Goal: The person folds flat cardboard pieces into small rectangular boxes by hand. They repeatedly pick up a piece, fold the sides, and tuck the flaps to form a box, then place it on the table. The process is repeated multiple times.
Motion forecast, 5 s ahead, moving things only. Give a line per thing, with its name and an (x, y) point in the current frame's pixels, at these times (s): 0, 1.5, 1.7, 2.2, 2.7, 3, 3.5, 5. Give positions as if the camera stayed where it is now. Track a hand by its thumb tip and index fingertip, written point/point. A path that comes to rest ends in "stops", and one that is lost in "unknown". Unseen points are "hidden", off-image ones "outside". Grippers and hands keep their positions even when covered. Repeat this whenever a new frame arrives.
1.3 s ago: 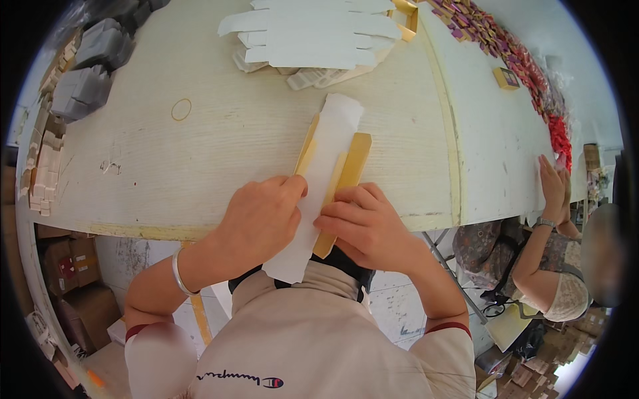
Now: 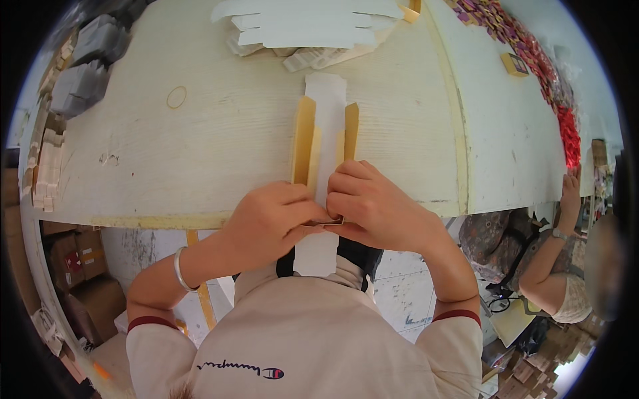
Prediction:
gold and white cardboard box: (323, 172) (320, 159) (318, 159) (325, 141) (320, 135) (321, 137) (347, 162) (306, 176)
left hand: (318, 228)/(317, 217) (320, 210)/(323, 207) (315, 223)/(317, 214) (322, 199)/(316, 192) (300, 207)/(309, 195) (296, 208)/(304, 205) (300, 213)/(294, 203) (308, 223)/(314, 213)
right hand: (331, 228)/(337, 216) (355, 225)/(341, 211) (353, 224)/(337, 211) (336, 211)/(338, 179) (339, 209)/(326, 191) (338, 209)/(328, 200) (322, 230)/(321, 207) (330, 220)/(335, 214)

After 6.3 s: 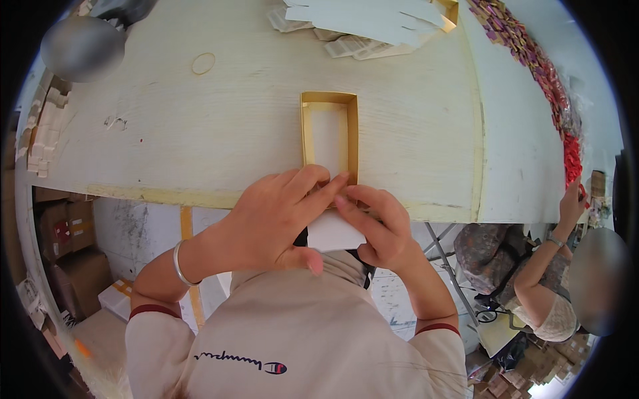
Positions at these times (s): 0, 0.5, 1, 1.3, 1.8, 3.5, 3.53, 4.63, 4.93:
gold and white cardboard box: (361, 16) (361, 16) (361, 16) (361, 16) (361, 16) outside outside (371, 156) (355, 162)
left hand: (334, 263)/(341, 176) (318, 193)/(324, 168) (304, 208)/(318, 192) (304, 208)/(314, 201) (300, 210)/(305, 191) (300, 198)/(304, 186) (303, 198)/(307, 185) (336, 198)/(340, 181) (330, 226)/(335, 205)
right hand: (352, 218)/(340, 199) (339, 199)/(344, 185) (338, 205)/(336, 189) (339, 209)/(338, 202) (345, 209)/(344, 207) (366, 48)/(367, 33) (366, 50)/(366, 36) (376, 206)/(382, 190) (369, 224)/(365, 206)

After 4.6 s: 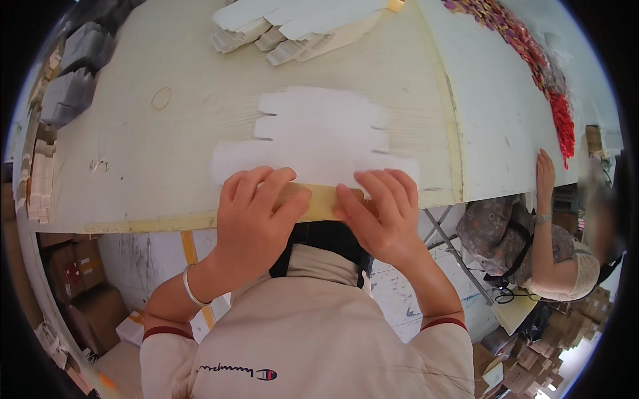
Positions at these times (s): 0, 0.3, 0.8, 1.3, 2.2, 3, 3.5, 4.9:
gold and white cardboard box: (318, 155) (305, 164) (312, 156) (306, 210) (287, 188) (276, 177) (273, 187) (282, 165)
left hand: (302, 203)/(300, 186) (302, 231)/(300, 210) (305, 184)/(295, 173) (277, 198)/(289, 176) (289, 179)/(293, 174) (284, 190)/(274, 176) (236, 256)/(261, 216) (291, 218)/(297, 210)
right hand: (346, 204)/(347, 187) (343, 224)/(333, 206) (342, 206)/(345, 205) (350, 261)/(349, 227) (315, 219)/(305, 206) (317, 185)/(299, 172) (303, 246)/(300, 222) (324, 228)/(320, 229)

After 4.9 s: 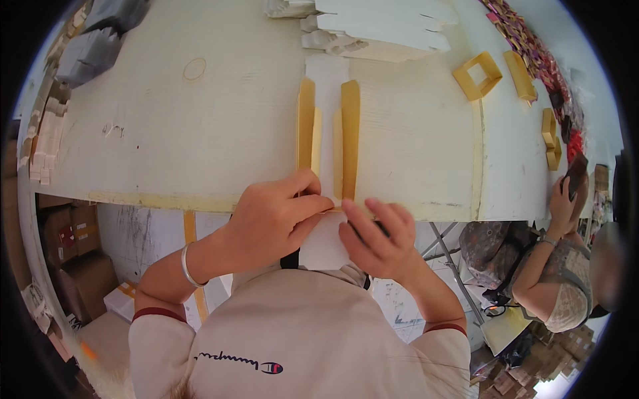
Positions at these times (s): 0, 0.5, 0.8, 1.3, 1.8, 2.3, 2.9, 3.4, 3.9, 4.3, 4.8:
gold and white cardboard box: (327, 160) (324, 142) (329, 135) (326, 126) (330, 126) (327, 132) (322, 167) (324, 173) (325, 152) stops
left hand: (319, 212)/(326, 206) (313, 194)/(309, 192) (319, 192)/(316, 168) (328, 188)/(323, 160) (302, 199)/(314, 191) (291, 211)/(298, 205) (279, 196)/(277, 188) (294, 230)/(314, 211) (315, 210)/(306, 199) (321, 208)/(320, 202) (322, 209)/(331, 203)
right hand: (350, 227)/(346, 227) (347, 214)/(344, 199) (342, 199)/(340, 191) (342, 192)/(341, 167) (338, 198)/(334, 185) (337, 210)/(336, 201) (339, 212)/(327, 187) (352, 237)/(345, 204) (332, 204)/(354, 206) (348, 211)/(339, 197) (300, 104)/(321, 112)

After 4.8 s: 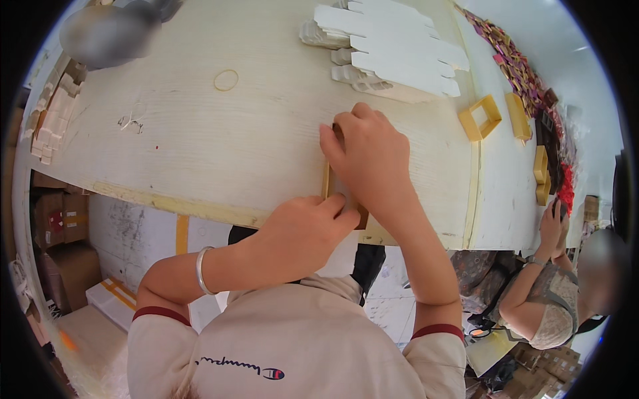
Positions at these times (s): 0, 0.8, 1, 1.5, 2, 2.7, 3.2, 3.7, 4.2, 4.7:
gold and white cardboard box: (344, 182) (366, 178) (363, 179) (353, 179) (343, 179) (349, 175) (352, 173) (367, 168) (370, 166) (363, 164)
left hand: (335, 229)/(345, 225) (344, 239)/(357, 231) (339, 237)/(352, 229) (342, 236)/(349, 230) (336, 233)/(341, 232) (335, 237)/(333, 228) (344, 220)/(351, 190) (336, 207)/(339, 194) (330, 209)/(350, 193) (323, 213)/(333, 208)
right hand: (325, 131)/(342, 140) (393, 129)/(388, 107) (391, 223)/(393, 192) (367, 234)/(363, 224) (367, 249)/(361, 250) (359, 232)/(359, 218) (358, 225)/(366, 221) (353, 220)/(365, 204) (359, 220)/(357, 200) (359, 224)/(357, 216)

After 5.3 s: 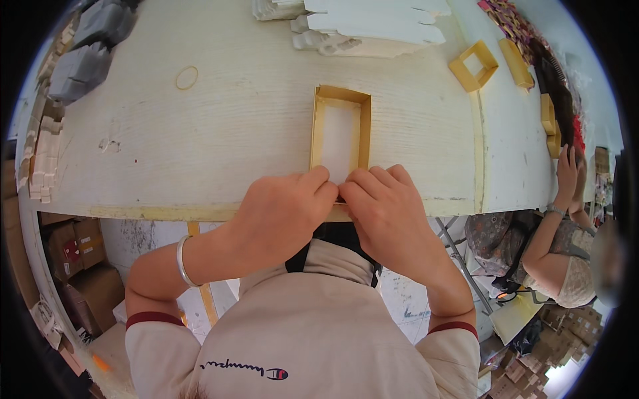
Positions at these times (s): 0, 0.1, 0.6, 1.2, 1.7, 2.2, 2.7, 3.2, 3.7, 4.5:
gold and white cardboard box: (340, 142) (341, 143) (340, 150) (357, 155) (339, 151) (335, 158) (322, 167) (324, 162) (336, 162) (345, 176)
left hand: (310, 207)/(310, 206) (313, 201)/(311, 198) (314, 205)/(312, 200) (312, 232)/(319, 186) (310, 209)/(319, 181) (287, 129)/(283, 121) (271, 123)/(263, 129) (295, 106)/(274, 126) (291, 134)/(308, 119) (292, 143)/(289, 133)
right hand: (360, 208)/(353, 207) (356, 210)/(352, 208) (347, 218)/(346, 196) (348, 212)/(342, 201) (316, 213)/(321, 203) (350, 218)/(350, 211) (329, 227)/(331, 217) (305, 235)/(314, 164) (339, 138)/(339, 96) (317, 139)/(317, 131)

